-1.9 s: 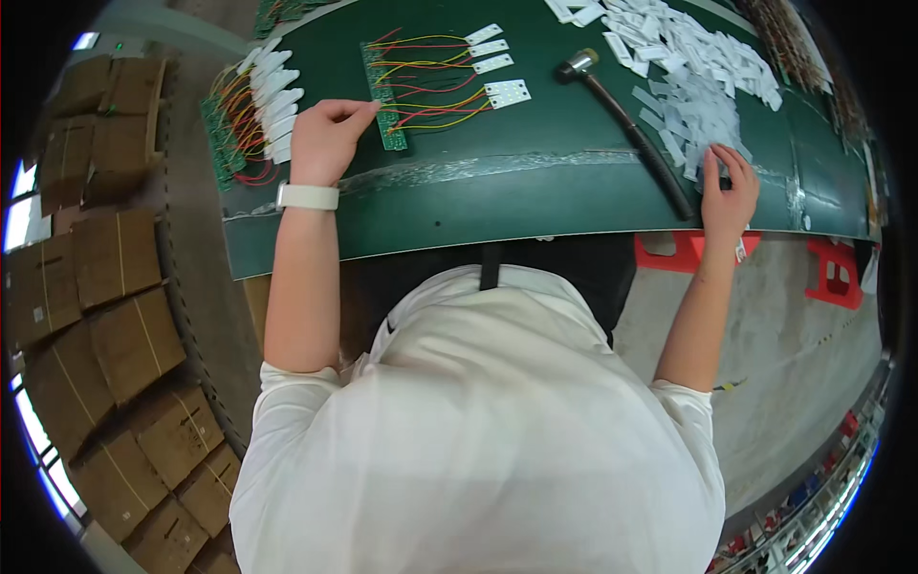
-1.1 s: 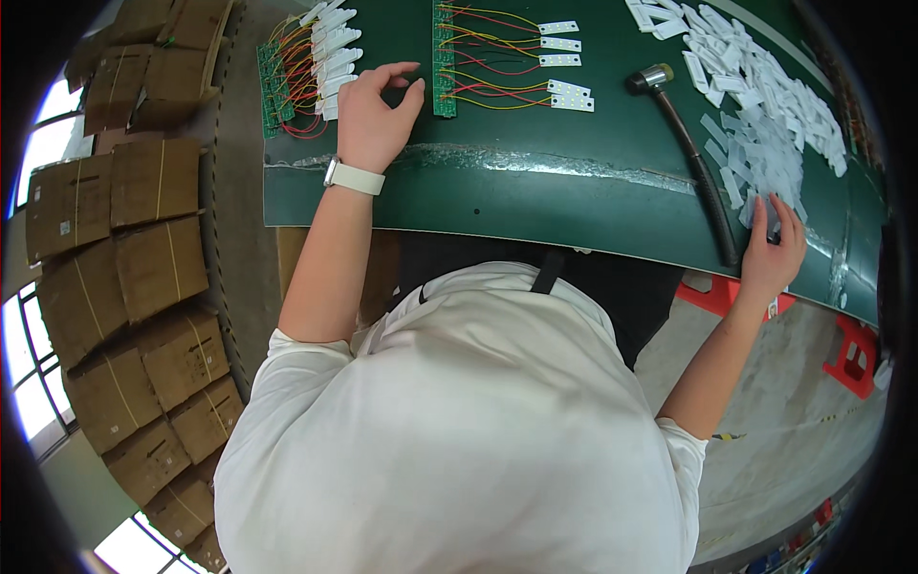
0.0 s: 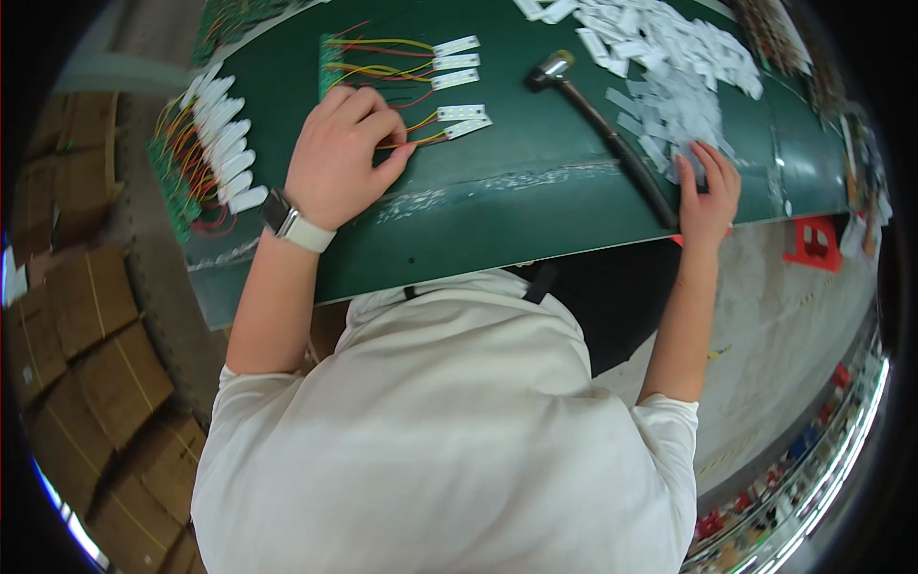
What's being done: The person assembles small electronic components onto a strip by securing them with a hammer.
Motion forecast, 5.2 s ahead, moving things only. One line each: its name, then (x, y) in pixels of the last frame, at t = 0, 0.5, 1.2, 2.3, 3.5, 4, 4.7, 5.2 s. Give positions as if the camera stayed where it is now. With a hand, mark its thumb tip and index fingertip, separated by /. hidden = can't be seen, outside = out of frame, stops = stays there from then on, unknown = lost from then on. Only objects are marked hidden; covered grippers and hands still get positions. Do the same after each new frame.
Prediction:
green circuit strip with wired LED tabs: (331, 80) (337, 85) (331, 82) (320, 69) (328, 84) (326, 85) (323, 91) (327, 100)
white plastic housing: hidden hidden (645, 56) (530, 122) (486, 131) (482, 130) (476, 130) (474, 130)
left hand: (401, 146)/(389, 140) (421, 136)/(419, 128) (400, 120)/(398, 115) (396, 101)/(394, 95) (422, 140)/(430, 130) (422, 140)/(424, 131) (428, 132)/(430, 123) (430, 144)/(430, 135)
right hand: (682, 157)/(694, 144) (702, 130)/(714, 121) (643, 60)/(635, 43) (532, 137)/(535, 126) (494, 147)/(492, 127) (490, 145)/(482, 133) stops

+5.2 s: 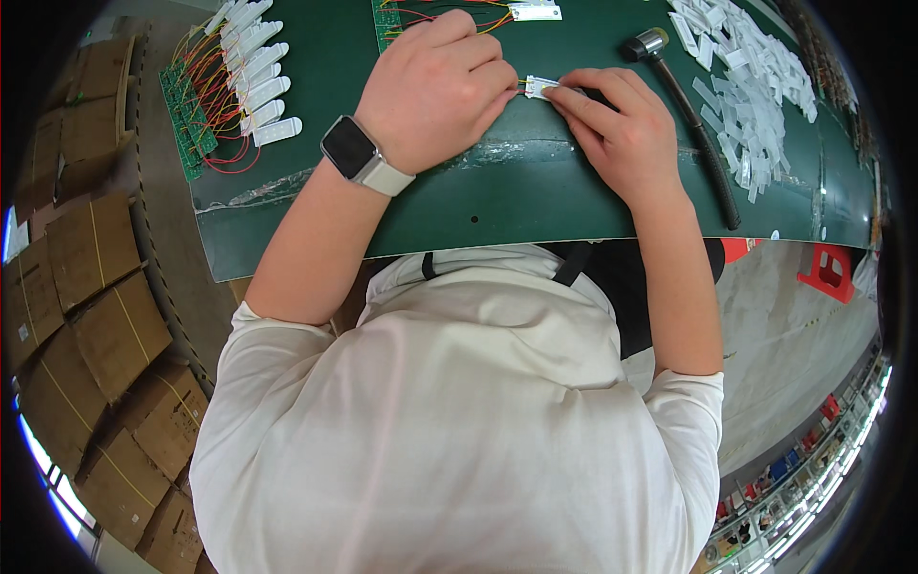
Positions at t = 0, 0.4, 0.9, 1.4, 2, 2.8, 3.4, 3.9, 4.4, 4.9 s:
green circuit strip with wired LED tabs: (387, 29) (385, 27) (382, 29) (387, 22) (387, 18) (377, 13) outside (369, 3) stops
white plastic housing: (546, 89) (545, 87) (534, 82) (531, 86) (528, 89) (529, 88) (539, 86) stops
left hand: (505, 93)/(509, 83) (512, 104)/(506, 92) (510, 90)/(514, 68) (498, 92)/(509, 67) (507, 103)/(521, 64) (511, 112)/(519, 57) (517, 101)/(532, 52) (480, 105)/(504, 53) unknown
right hand: (561, 106)/(555, 93) (557, 101)/(552, 89) (553, 102)/(542, 87) (554, 106)/(538, 89) (551, 110)/(536, 93) (544, 105)/(536, 90) (554, 105)/(545, 90) (720, 114)/(725, 108) (710, 114)/(721, 102) (723, 116)/(730, 102)

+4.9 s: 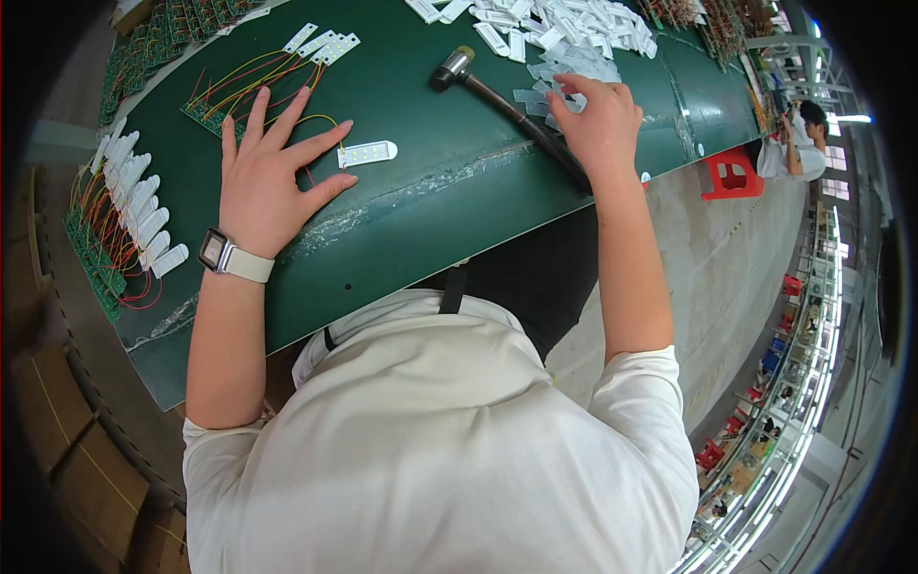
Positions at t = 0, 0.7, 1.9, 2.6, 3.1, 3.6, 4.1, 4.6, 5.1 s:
green circuit strip with wired LED tabs: (212, 122) (209, 122) (218, 132) (209, 129) (209, 123) (215, 130) (240, 133) (243, 134) (232, 136)
mallet with black handle: (522, 122) (522, 122) (522, 122) (522, 122) (525, 115) (455, 167) (424, 189) (459, 182) (508, 140)
translucent plastic cover: (571, 100) (512, 88) (366, 153) stops
left hand: (344, 179)/(343, 126) (353, 178)/(351, 124) (352, 173)/(347, 119) (350, 182)/(346, 126) (356, 176)/(351, 122) (357, 176)/(349, 119) (352, 170)/(343, 114) (352, 170)/(344, 115) (372, 195)/(366, 133)
right hand: (554, 96)/(558, 80) (520, 98)/(532, 80) (376, 163)/(374, 141) (477, 112)/(490, 89) (522, 118)/(534, 107) (464, 181)/(460, 183) (440, 193)/(444, 174) (478, 192)/(480, 174) (512, 145)/(525, 117)

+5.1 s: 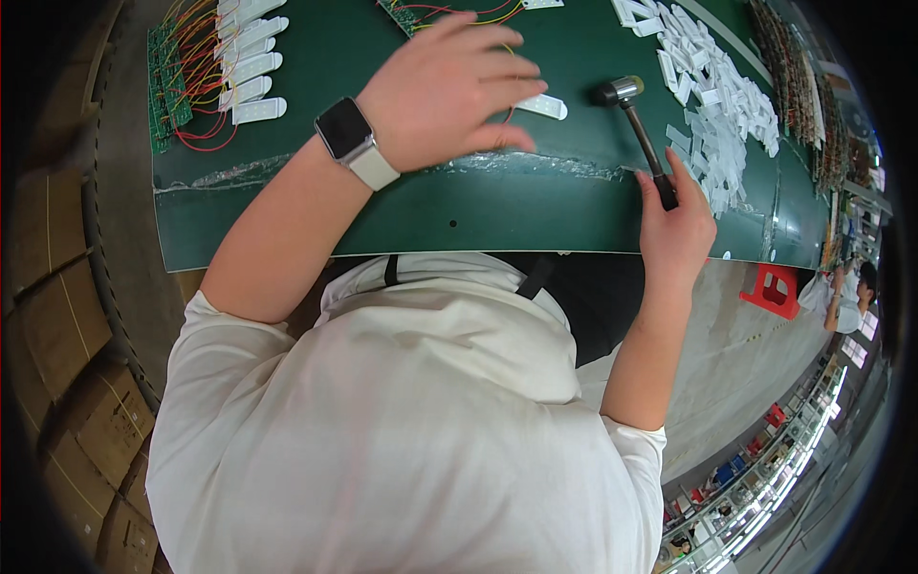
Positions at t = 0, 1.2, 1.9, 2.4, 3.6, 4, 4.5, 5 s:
green circuit strip with wired LED tabs: (400, 17) (393, 22) (332, 55) (328, 39) stops
white plastic housing: hidden hidden (665, 74) (556, 78) (502, 78) (501, 78) (495, 77) (490, 74)
left hand: (517, 148)/(535, 88) (410, 34)/outside (329, 90)/(326, 68) (443, 66)/(432, 58) (442, 55)/(428, 54) (453, 67)/(438, 62) (455, 72)/(442, 64) (458, 58)/(457, 46)
right hand: (645, 171)/(665, 153) (659, 116)/(678, 100) (672, 82)/(672, 68) (562, 78)/(568, 61) (523, 58)/(514, 37) (508, 89)/(510, 74) (506, 89)/(503, 74) (500, 88)/(500, 75)

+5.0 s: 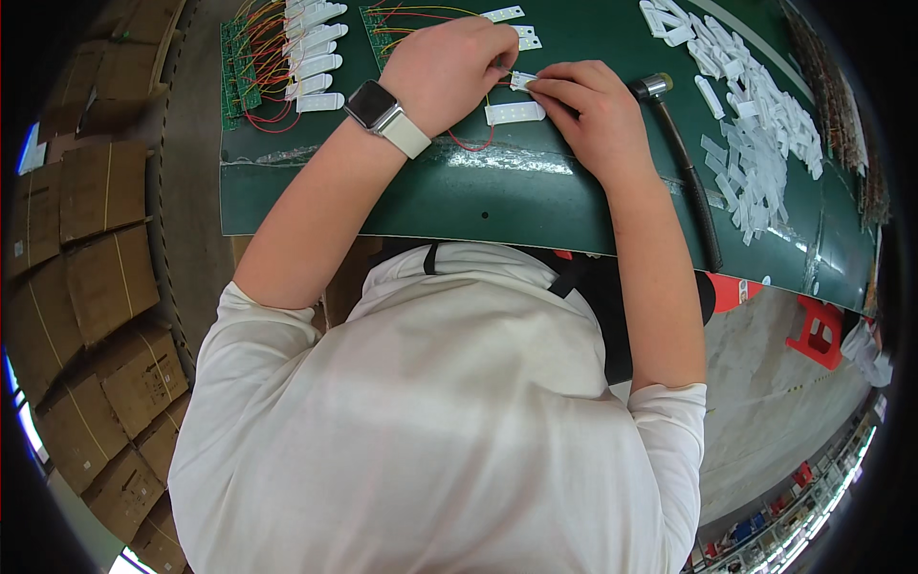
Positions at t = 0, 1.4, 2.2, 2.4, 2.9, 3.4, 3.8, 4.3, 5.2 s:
green circuit strip with wired LED tabs: (380, 46) (385, 37) (390, 43) (386, 39) (377, 36) (381, 23) (370, 29) stops
left hand: (498, 68)/(497, 56) (499, 70)/(511, 48) (509, 81)/(515, 49) (501, 87)/(506, 53) (502, 94)/(509, 53) (505, 97)/(520, 53) (479, 103)/(506, 55) (488, 101)/(509, 53) (486, 97)/(510, 53)
right hand: (538, 96)/(537, 83) (544, 81)/(536, 67) (544, 83)/(536, 70) (545, 84)/(538, 71) (544, 86)/(540, 74) (546, 88)/(545, 76) (623, 91)/(628, 78) (745, 154)/(761, 149) (754, 144)/(768, 131)

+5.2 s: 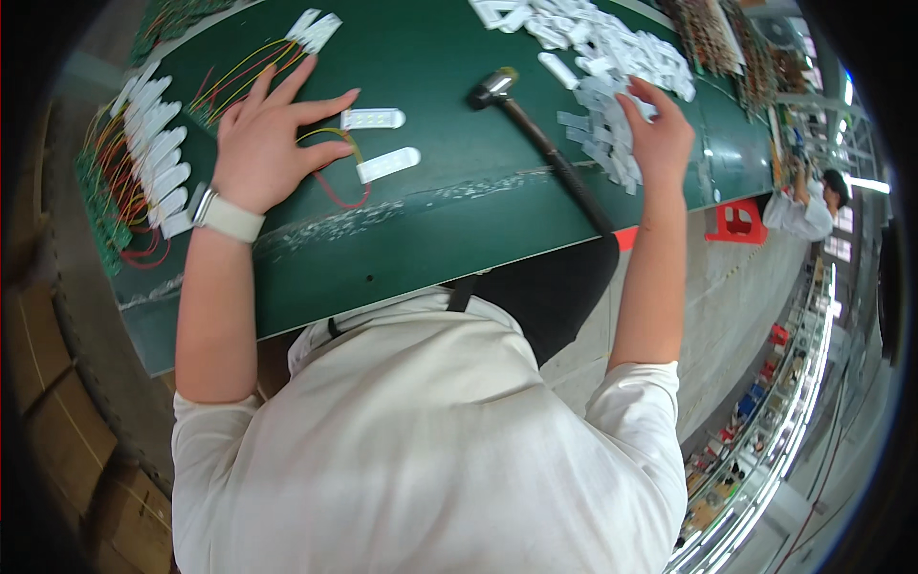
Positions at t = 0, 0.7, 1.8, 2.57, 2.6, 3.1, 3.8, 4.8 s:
green circuit strip with wired LED tabs: (211, 118) (216, 118) (222, 112) (217, 114) (217, 118) (220, 115) (218, 121) (235, 141)
mallet with black handle: (551, 151) (551, 151) (551, 151) (581, 136) (582, 136) (484, 159) (506, 146) (561, 134)
translucent plastic cover: (622, 89) (388, 103) (390, 111) (381, 112) stops
left hand: (336, 151)/(347, 97) (358, 149)/(359, 93) (367, 146)/(367, 86) (349, 136)/(348, 83) (351, 137)/(349, 82) (361, 144)/(357, 87) (355, 144)/(350, 89) (381, 205)/(377, 108)
right hand: (617, 96)/(629, 78) (380, 119)/(374, 87) (385, 121)/(380, 94) (597, 189)/(597, 189) (599, 188)/(592, 194) (508, 216)/(510, 199) (531, 202)/(531, 190) (586, 182)/(601, 162)

